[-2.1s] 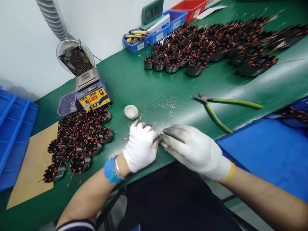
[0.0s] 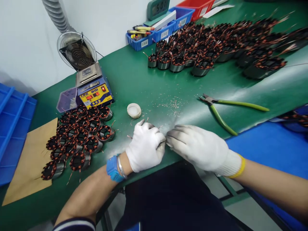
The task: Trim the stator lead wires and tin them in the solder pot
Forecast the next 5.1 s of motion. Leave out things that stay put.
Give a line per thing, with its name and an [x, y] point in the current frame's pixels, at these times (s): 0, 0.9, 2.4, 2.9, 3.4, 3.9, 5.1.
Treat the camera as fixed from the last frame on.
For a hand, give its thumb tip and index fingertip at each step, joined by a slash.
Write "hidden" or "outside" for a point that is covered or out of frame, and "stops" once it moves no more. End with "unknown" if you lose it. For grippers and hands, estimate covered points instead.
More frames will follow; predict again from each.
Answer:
copper-wound stator ring: hidden [154, 146] [157, 139] [157, 146] [163, 163] [165, 163] [165, 159]
left hand: [163, 142]/[162, 144] [158, 155]/[156, 154] [154, 138]/[155, 141] [162, 150]/[156, 142] [162, 167]/[161, 158] [165, 171]/[163, 161] [165, 161]/[163, 153]
right hand: [171, 144]/[164, 142] [192, 135]/[193, 141] [156, 132]/[167, 146] [165, 141]/[170, 147] [183, 159]/[175, 156] [179, 161]/[186, 168] [193, 152]/[182, 163]

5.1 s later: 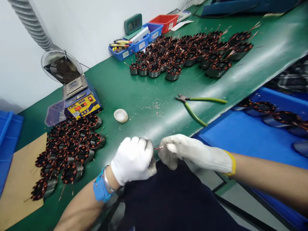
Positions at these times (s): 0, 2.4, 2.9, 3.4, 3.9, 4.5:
copper-wound stator ring: [150, 156] [136, 133] [135, 134] [136, 134] [131, 138] [139, 140]
green-handled cutting pliers: [194, 105] hidden [157, 143] [156, 143] [163, 138] [166, 148]
left hand: [151, 158]/[148, 151] [137, 131]/[138, 137] [137, 131]/[138, 136] [137, 131]/[139, 136] [134, 139]/[128, 125] [139, 140]/[141, 139]

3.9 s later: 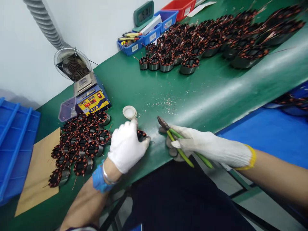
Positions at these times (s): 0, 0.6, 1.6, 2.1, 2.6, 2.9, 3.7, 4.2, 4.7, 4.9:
copper-wound stator ring: [141, 136] [148, 138] [148, 137] [144, 139] [148, 137] [149, 137] [148, 137] [140, 137] [144, 133] [145, 133]
green-handled cutting pliers: [177, 138] [182, 148] [177, 151] [182, 152] [176, 152] [175, 152] [180, 152] [196, 116] [179, 143] [175, 148]
left hand: [143, 137]/[137, 123] [149, 138]/[150, 137] [148, 134]/[149, 137] [145, 143]/[148, 131] [150, 132]/[151, 136] [150, 133]/[151, 136] [148, 136]/[150, 134] [141, 135]/[141, 127] [143, 131]/[145, 131] [143, 130]/[145, 130]
right hand: [168, 144]/[163, 137] [175, 162]/[167, 152] [166, 160]/[166, 155] [174, 161]/[163, 150] [164, 161]/[163, 155] [164, 160]/[165, 155] [170, 157]/[164, 147] [178, 128]/[177, 113] [178, 161]/[161, 146] [172, 169]/[168, 161]

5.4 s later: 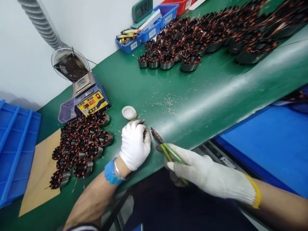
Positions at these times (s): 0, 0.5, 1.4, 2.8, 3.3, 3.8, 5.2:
copper-wound stator ring: [144, 134] [141, 136] [144, 133] [141, 130] [159, 140] [150, 116] [149, 118]
green-handled cutting pliers: [169, 152] [175, 150] [175, 154] [192, 111] [196, 101] stops
left hand: [145, 131]/[146, 131] [143, 140]/[145, 142] [146, 131]/[149, 131] [145, 134]/[138, 127] [145, 131]/[145, 132] [139, 124]/[120, 111] [137, 119]/[130, 109]
right hand: [161, 165]/[158, 157] [173, 162]/[161, 151] [167, 169]/[165, 162] [184, 122]/[187, 108] [156, 149]/[152, 126] [150, 125]/[145, 114] [147, 116]/[146, 113]

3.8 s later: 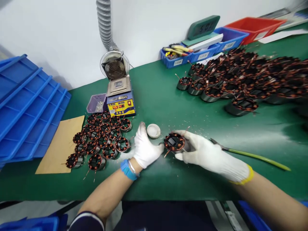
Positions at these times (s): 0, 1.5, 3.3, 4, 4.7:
copper-wound stator ring: [175, 143] [174, 146] [180, 132] [139, 96] [112, 73]
small white flux cup: [154, 131] [158, 133] stops
left hand: [159, 144]/[144, 123] [158, 138]/[156, 126] [160, 139]/[157, 127] [161, 141]/[155, 125] [163, 138]/[152, 123]
right hand: [174, 154]/[169, 137] [175, 144]/[170, 137] [174, 139]/[181, 117] unknown

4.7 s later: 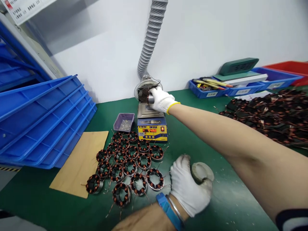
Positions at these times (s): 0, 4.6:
copper-wound stator ring: [146, 96] [165, 98]
left hand: [208, 183]/[188, 157] [211, 184]/[196, 162]
right hand: [151, 106]/[149, 93] [166, 91]/[161, 99]

